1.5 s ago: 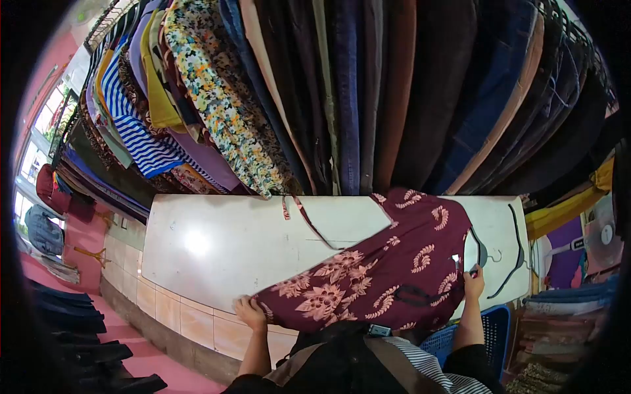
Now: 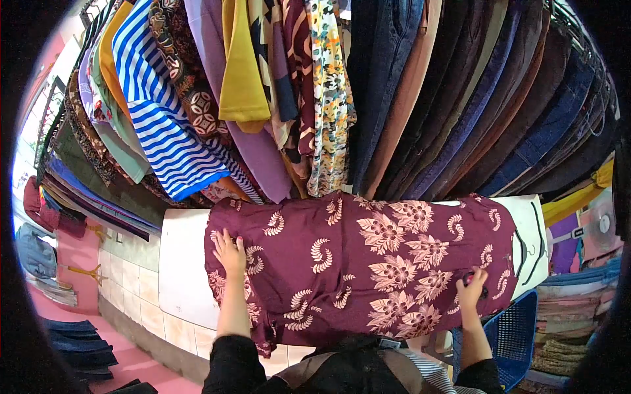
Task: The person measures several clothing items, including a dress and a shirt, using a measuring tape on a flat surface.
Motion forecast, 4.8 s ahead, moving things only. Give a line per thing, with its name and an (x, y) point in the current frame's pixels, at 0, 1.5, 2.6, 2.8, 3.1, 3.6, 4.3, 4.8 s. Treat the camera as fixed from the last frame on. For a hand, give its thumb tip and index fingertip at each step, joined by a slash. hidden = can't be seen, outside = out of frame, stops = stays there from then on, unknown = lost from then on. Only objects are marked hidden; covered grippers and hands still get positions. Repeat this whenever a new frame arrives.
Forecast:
maroon floral dress: (360, 266) (355, 254) stops
retractable measuring tape with black strap: (471, 283) (325, 299) (402, 276) (401, 275) (401, 275) (489, 261) (515, 258) (509, 270)
left hand: (240, 239)/(224, 230) (303, 302)/(303, 298) (194, 282)/(188, 279) (233, 275)/(225, 265) (359, 300)/(357, 280) (357, 302)/(359, 281) (365, 302)/(362, 283) (458, 253)/(463, 244)
right hand: (463, 282)/(475, 267) (325, 306)/(329, 297) (403, 277)/(403, 276) (402, 274)/(403, 275) (403, 274)/(404, 274) (494, 261)/(503, 251) (516, 258)/(523, 254) (514, 273)/(521, 268)

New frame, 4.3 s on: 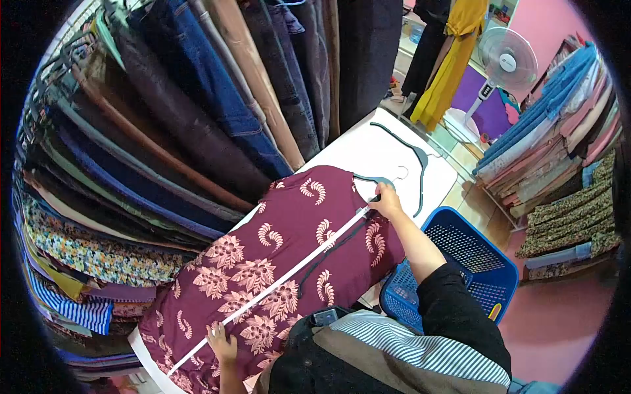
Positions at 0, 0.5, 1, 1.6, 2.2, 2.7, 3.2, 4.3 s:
maroon floral dress: (261, 276) (261, 276) (261, 276) (278, 253) (276, 256) (265, 272) (219, 320) (127, 359)
retractable measuring tape with black strap: (375, 203) (371, 222) (407, 209) (410, 196) stops
dark gray plastic hanger: (383, 182) (383, 182) (383, 182) (383, 182) (383, 182) (383, 182) (310, 208) (49, 255)
left hand: (232, 337)/(221, 325) (262, 265)/(260, 255) (354, 217)/(353, 209) (362, 202)/(358, 202) (359, 193)/(356, 190) (249, 296)/(232, 284) (232, 367)/(205, 356) (107, 317)/(101, 311)
right hand: (371, 205)/(378, 194) (368, 230)/(375, 217) (406, 213)/(417, 208) (407, 202)/(412, 194) (398, 232)/(403, 226) (391, 229)/(396, 224) (343, 251)/(346, 244) unknown

